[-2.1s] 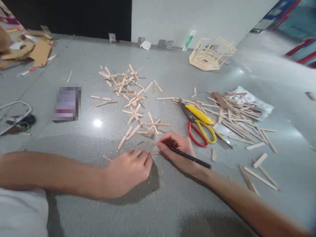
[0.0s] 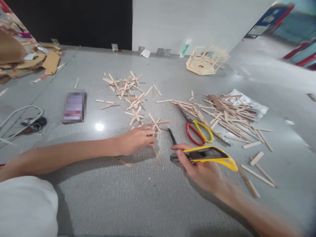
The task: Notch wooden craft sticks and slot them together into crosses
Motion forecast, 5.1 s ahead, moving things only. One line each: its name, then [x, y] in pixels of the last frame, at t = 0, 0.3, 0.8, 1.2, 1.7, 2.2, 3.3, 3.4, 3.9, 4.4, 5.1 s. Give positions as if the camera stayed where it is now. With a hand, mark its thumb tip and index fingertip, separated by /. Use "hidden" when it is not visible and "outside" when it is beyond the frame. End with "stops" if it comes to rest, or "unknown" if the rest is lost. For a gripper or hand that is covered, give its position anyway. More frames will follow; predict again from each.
black pen: [172, 137] [172, 137] [172, 137] [172, 137] [172, 137] [185, 131] [175, 125] [176, 124] [170, 121] [183, 132] [193, 146]
yellow utility knife: [205, 155] [212, 135] [202, 157] [201, 158] [188, 159] stops
wooden craft stick: [157, 153] [158, 154] [158, 152] [159, 149] [156, 147] [158, 147] [157, 147] [157, 147] [157, 146] [157, 148] [161, 154]
left hand: [154, 144]/[151, 147] [151, 142]/[152, 145] [159, 182]/[165, 161] [157, 173]/[165, 160] [146, 164]/[156, 159] [152, 164]/[158, 157] [152, 165]/[158, 156] [152, 165]/[159, 156] [153, 165]/[159, 157] [152, 165]/[158, 156] [153, 165]/[162, 159]
right hand: [174, 150]/[172, 154] [186, 128]/[183, 134] [164, 146]/[168, 150] [169, 143]/[170, 145] [198, 130]/[184, 127] [199, 130]/[185, 129] [189, 131]/[173, 126] [187, 132]/[171, 127] [187, 136]/[175, 134] [201, 133]/[195, 144] [164, 147]/[174, 152]

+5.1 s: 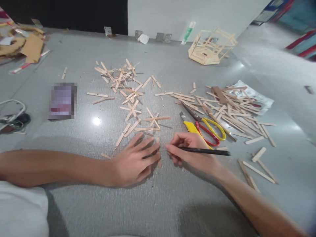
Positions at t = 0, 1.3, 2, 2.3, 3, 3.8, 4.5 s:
black pen: [200, 151] [186, 146] [187, 148] [187, 147] [186, 145] [187, 148] [211, 126]
right hand: [163, 145]/[174, 151] [158, 143]/[169, 155] [159, 142]/[170, 155] [159, 142]/[169, 155] [157, 143]/[169, 155] [159, 142]/[170, 155] [224, 117]/[203, 110]

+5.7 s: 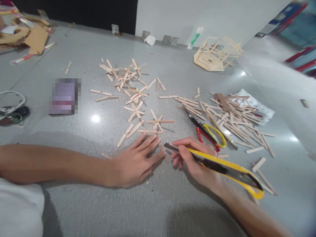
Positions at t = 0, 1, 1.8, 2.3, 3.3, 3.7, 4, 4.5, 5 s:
yellow utility knife: [216, 165] [206, 164] [205, 167] [206, 170] [202, 170] [203, 172] [208, 170] [205, 168] [202, 169]
left hand: [153, 168]/[164, 153] [155, 167]/[166, 151] [150, 155]/[156, 151] [149, 155]/[156, 152] [152, 156]/[157, 149] [150, 154]/[157, 149] [151, 155]/[154, 152] stops
right hand: [177, 146]/[174, 149] [167, 146]/[169, 151] [166, 144]/[174, 157] [168, 146]/[176, 159] [166, 145]/[174, 158] [167, 146]/[176, 159] [168, 144]/[175, 159] [167, 144]/[173, 156] [166, 145]/[172, 157]

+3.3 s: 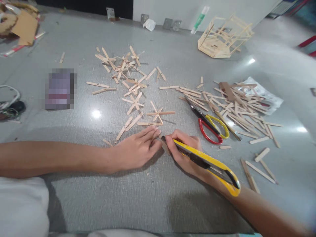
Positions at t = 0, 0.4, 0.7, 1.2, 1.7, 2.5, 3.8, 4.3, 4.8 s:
yellow utility knife: [203, 161] [205, 163] [209, 161] [206, 159] [204, 160] [208, 158] [203, 165] [209, 153] [207, 157]
left hand: [152, 148]/[158, 142] [150, 147]/[157, 141] [151, 147]/[154, 144] [152, 148]/[153, 145] [152, 148]/[155, 144] [152, 146]/[155, 145] [150, 147]/[160, 140] [150, 147]/[160, 141] [146, 144]/[161, 140]

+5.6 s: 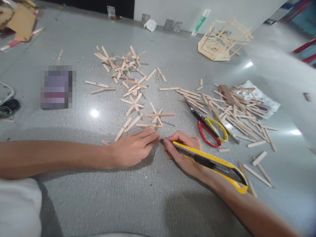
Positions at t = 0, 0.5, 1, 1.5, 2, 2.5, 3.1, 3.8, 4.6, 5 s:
yellow utility knife: [206, 161] [205, 161] [206, 161] [204, 165] [207, 166] [205, 162] [202, 167] [217, 157] [290, 220] [286, 220]
wooden craft stick: [163, 147] [162, 146] [163, 147] [162, 146] [162, 147] [162, 146] [162, 145] [156, 149] [190, 159] [194, 163]
left hand: [146, 145]/[157, 145] [145, 144]/[156, 145] [148, 144]/[157, 145] [152, 145]/[152, 146] [151, 143]/[150, 146] [151, 142]/[153, 143] [150, 143]/[149, 146] [149, 142]/[155, 145] [182, 161]/[179, 162] [184, 162]/[175, 167]
right hand: [164, 141]/[170, 150] [163, 139]/[170, 151] [164, 139]/[171, 151] [164, 140]/[173, 154] [166, 141]/[174, 154] [164, 140]/[171, 152] [163, 142]/[171, 152] [175, 133]/[175, 137] [209, 158]/[195, 177] [211, 166]/[199, 185]

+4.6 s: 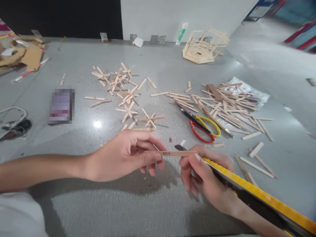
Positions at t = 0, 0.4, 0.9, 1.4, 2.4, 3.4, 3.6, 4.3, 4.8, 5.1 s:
yellow utility knife: [249, 193] [249, 195] [242, 187] [207, 161] [192, 160] [191, 157] [192, 156] [194, 163] [194, 159] [193, 159]
wooden craft stick: [174, 153] [177, 157] [173, 150] [149, 153] [155, 150] stops
left hand: [165, 155]/[165, 157] [166, 155]/[161, 161] [156, 148]/[157, 152] [149, 138]/[148, 138] [150, 143]/[152, 150] [147, 141]/[151, 147] [144, 145]/[154, 146] [147, 145]/[153, 141] [146, 149]/[153, 141] [147, 149]/[153, 140]
right hand: [187, 150]/[182, 170] [190, 157]/[186, 177] [210, 151]/[196, 135] [168, 144]/[167, 144] [157, 147]/[158, 152] [157, 144]/[158, 149] [159, 142]/[159, 150] [158, 145]/[161, 153] [157, 144]/[162, 152] [157, 147]/[161, 150]

